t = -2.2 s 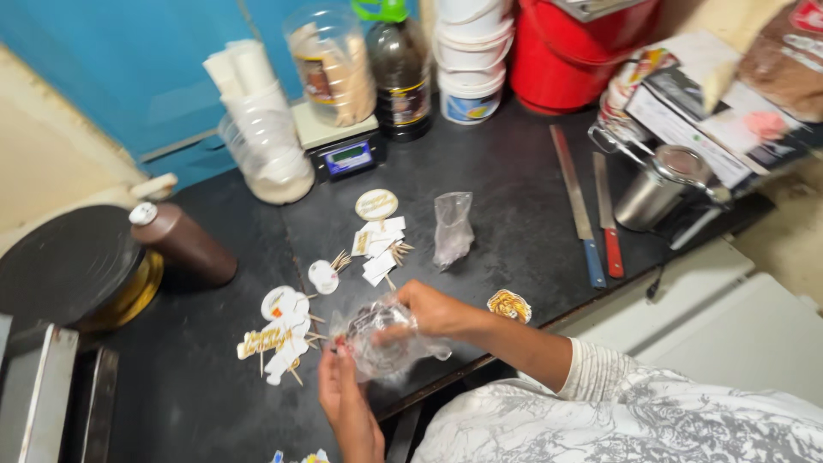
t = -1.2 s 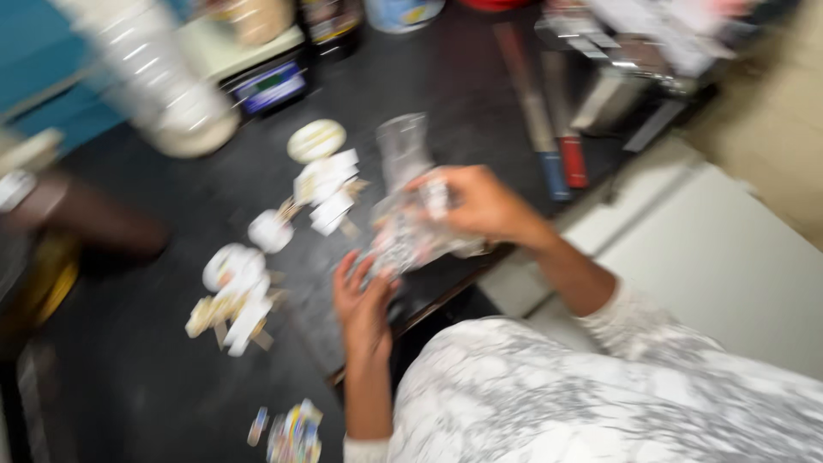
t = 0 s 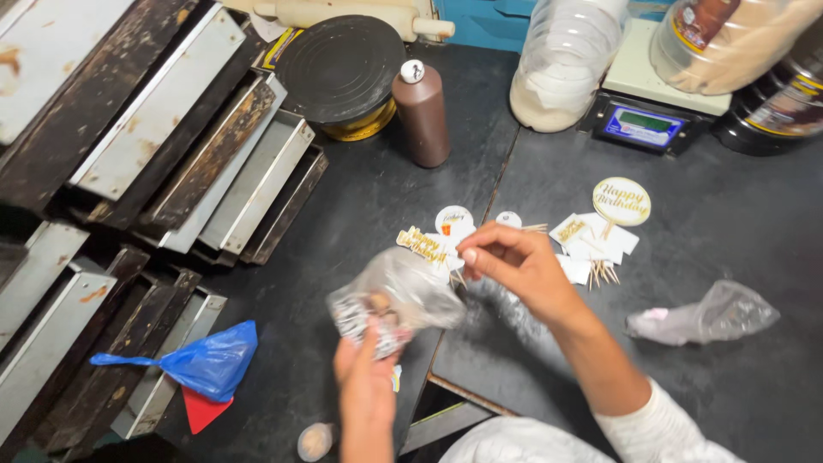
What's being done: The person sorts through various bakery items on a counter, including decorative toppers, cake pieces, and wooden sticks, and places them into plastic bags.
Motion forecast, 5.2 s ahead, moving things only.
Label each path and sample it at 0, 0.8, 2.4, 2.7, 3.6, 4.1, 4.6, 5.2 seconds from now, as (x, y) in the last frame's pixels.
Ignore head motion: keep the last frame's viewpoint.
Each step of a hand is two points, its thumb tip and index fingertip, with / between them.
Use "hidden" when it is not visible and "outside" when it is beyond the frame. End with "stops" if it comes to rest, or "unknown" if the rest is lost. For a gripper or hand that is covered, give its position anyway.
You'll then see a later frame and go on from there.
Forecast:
clear bag of printed cake decorations: (392, 302) (345, 252) (348, 249) (349, 250) (346, 257) stops
black cake turntable with yellow base: (341, 72) (327, 61) (411, 83) stops
yellow Janatha packet: (278, 49) (278, 49) hidden hidden (316, 385) (355, 393) (371, 384) (315, 323)
left hand: (373, 322)/(372, 303) (324, 247)/(303, 245) (320, 244)/(295, 239) (328, 255)/(295, 249) (290, 372)/(333, 320) (325, 380)/(363, 336) (362, 379)/(383, 349) (283, 344)/(315, 295)
right hand: (470, 257)/(461, 252) (361, 94)/(363, 92) (336, 92)/(343, 93) (359, 108)/(365, 105) (410, 441)/(378, 399) (425, 429)/(413, 420) (444, 428)/(432, 426) (505, 369)/(501, 367)

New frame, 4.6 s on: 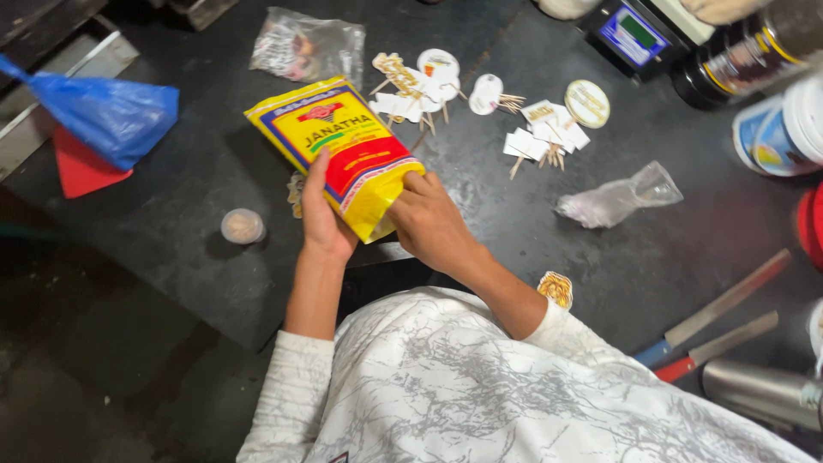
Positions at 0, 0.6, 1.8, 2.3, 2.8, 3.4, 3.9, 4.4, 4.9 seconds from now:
yellow Janatha packet: (337, 152) (280, 76) (268, 87) stops
empty clear plastic bag: hidden (416, 128) (412, 213) (387, 216) (413, 196) (446, 172) (451, 178) (409, 200) (403, 213)
left hand: (322, 153)/(346, 138) (237, 83)/(282, 53) (438, 219)/(419, 198) (392, 207)/(392, 210) (375, 198)/(386, 194) (363, 165)/(385, 170) (369, 162)/(390, 169) (354, 203)/(356, 192) (337, 217)/(305, 184)
right hand: (396, 220)/(386, 212) (487, 155)/(483, 154) (430, 204)/(432, 198) (437, 190)/(438, 201) (471, 177)/(444, 179) (487, 185)/(479, 183) (493, 187)/(492, 186) (477, 172)/(469, 184) (459, 184)/(471, 192)

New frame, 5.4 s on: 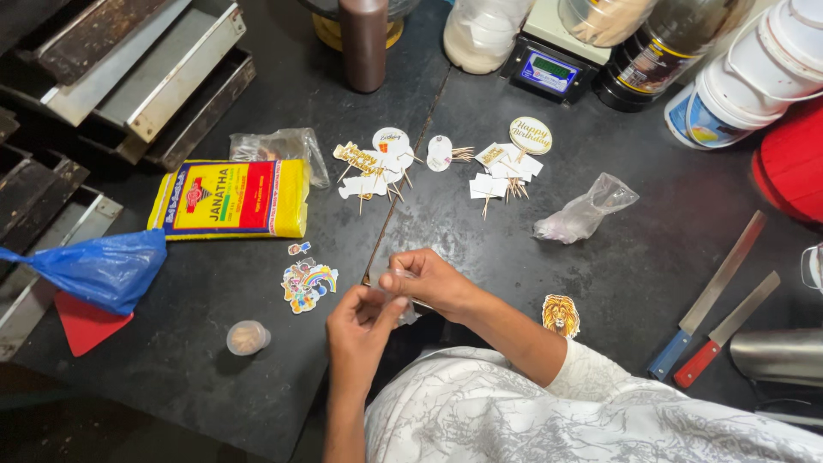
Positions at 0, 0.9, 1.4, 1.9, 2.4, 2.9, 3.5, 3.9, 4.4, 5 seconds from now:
empty clear plastic bag: (399, 298) (342, 259) (299, 237) (297, 239) (245, 236) stops
clear plastic jar of wooden sticks: (604, 17) (604, 17) outside (501, 101) (347, 204) (322, 212) (347, 238) (325, 243) (346, 233) (336, 223)
left hand: (402, 301)/(391, 303) (318, 278)/(303, 275) (275, 261)/(258, 262) (276, 260)/(260, 260) (363, 261)/(292, 230) (322, 303)/(286, 258) (330, 295)/(292, 251) (318, 301)/(275, 253) (333, 286)/(296, 243) (334, 270)/(283, 244)
right hand: (385, 276)/(408, 287) (529, 94)/(531, 91) outside (478, 173)/(485, 169) (360, 287)/(359, 278) (342, 227)/(334, 223) (346, 281)/(335, 272) (391, 287)/(362, 265) (536, 111)/(563, 103) (523, 138)/(531, 132)

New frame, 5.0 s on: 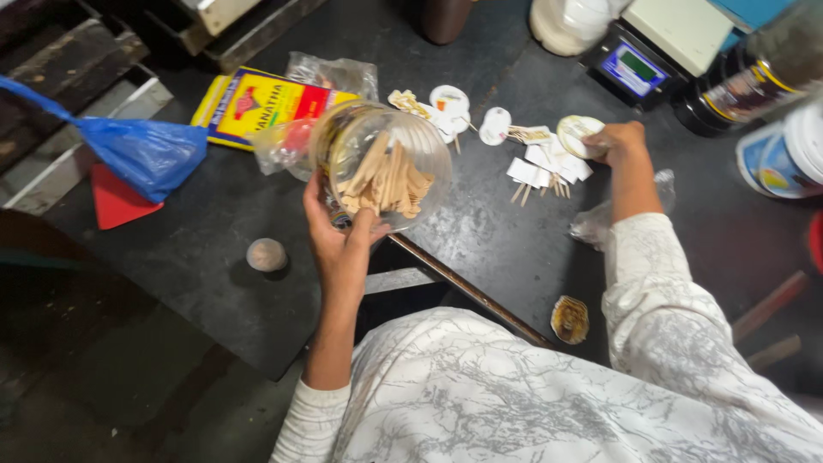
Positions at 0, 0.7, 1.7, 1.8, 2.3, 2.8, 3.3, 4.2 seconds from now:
clear plastic jar of wooden sticks: (379, 165) (379, 170) (397, 167) (405, 172) (417, 184) (436, 178) (440, 208) (432, 194)
oval Happy Birthday topper: (580, 135) (575, 128) (468, 101) (435, 126) (434, 153) (432, 174) (447, 179) (435, 171)
left hand: (368, 210)/(323, 171) (369, 213)/(325, 179) (368, 175)/(346, 143) (382, 177)/(356, 136) (415, 199)/(386, 153) (416, 207)/(392, 154) (418, 250)/(386, 193) (414, 229)/(375, 186)
right hand: (580, 133)/(590, 129) (558, 138)/(614, 126) (505, 92)/(493, 57) (456, 121)/(422, 84) (430, 169)/(410, 158) (504, 135)/(502, 102) (536, 140)/(560, 121) (513, 172)/(564, 136)

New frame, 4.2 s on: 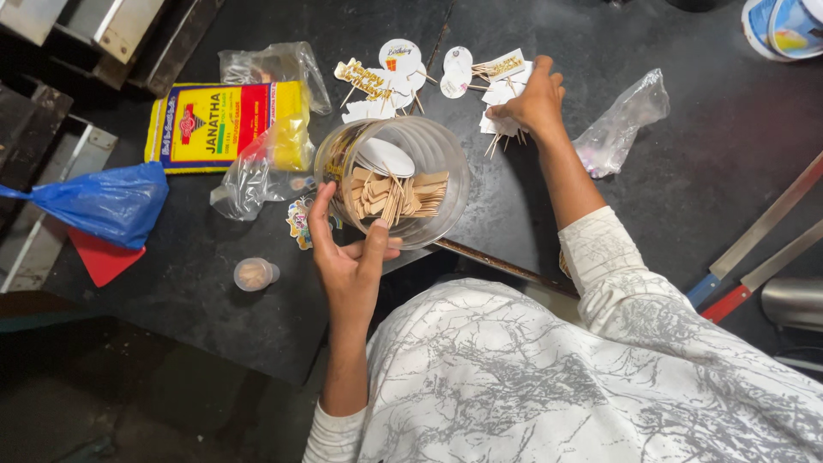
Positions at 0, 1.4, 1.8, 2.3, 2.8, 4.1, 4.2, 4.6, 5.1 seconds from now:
clear plastic jar of wooden sticks: (391, 180) (367, 161) (355, 161) (328, 166) (326, 175) (344, 164) (346, 162) (339, 168) (336, 171)
bunch of white rectangular toppers: (507, 96) (326, 148) (293, 169) (324, 171) (330, 154) (290, 205) (297, 203) hidden hidden
bunch of gold-lettered and round toppers: (383, 82) (383, 82) (383, 82) (383, 82) (362, 86) (352, 51) (343, 109) (300, 151) (304, 151)
left hand: (380, 223)/(331, 187) (356, 188)/(314, 168) (345, 198)/(308, 180) (317, 218)/(285, 197) (313, 226)/(288, 210) (346, 209)/(303, 195) (349, 204)/(311, 194) (343, 199)/(309, 194) (330, 199)/(304, 191)
right hand: (490, 116)/(537, 61) (397, 119)/(367, 115) (337, 144)/(312, 89) (396, 84)/(400, 15) (365, 121)/(359, 58) (388, 33)/outside (371, 86)/(349, 68) (338, 159)/(308, 144) (339, 161)/(297, 137)

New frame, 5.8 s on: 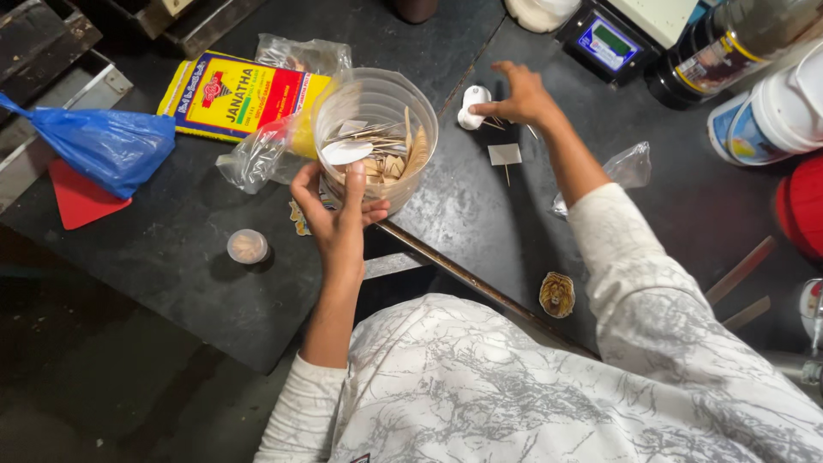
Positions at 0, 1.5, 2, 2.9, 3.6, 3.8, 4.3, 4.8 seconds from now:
clear plastic jar of wooden sticks: (370, 139) (374, 135) (357, 151) (399, 238) (423, 155) (423, 142) (366, 127) (243, 100)
bunch of gold-lettered and round toppers: (354, 141) (359, 141) (341, 159) hidden (426, 143) (420, 136) (364, 135) (244, 121)
rectangular topper with gold lettering: (519, 111) (519, 111) (500, 135) (504, 157) (541, 108) (566, 52) hidden hidden
plain white rectangular topper: (504, 154) (504, 154) (506, 154) (503, 177) (540, 147) (558, 96) hidden hidden
left hand: (355, 169)/(324, 164) (354, 166)/(323, 158) (338, 194)/(301, 167) (322, 269)/(321, 206) (390, 187)/(358, 141) (397, 168)/(364, 127) (334, 170)/(293, 121) (251, 174)/(148, 123)
right hand: (476, 114)/(496, 66) (496, 62)/(516, 30) (492, 178)/(494, 138) (499, 179)/(498, 140) (542, 131)/(547, 100) (557, 85)/(577, 51) (506, 85)/(515, 72) (399, 239)/(390, 206)

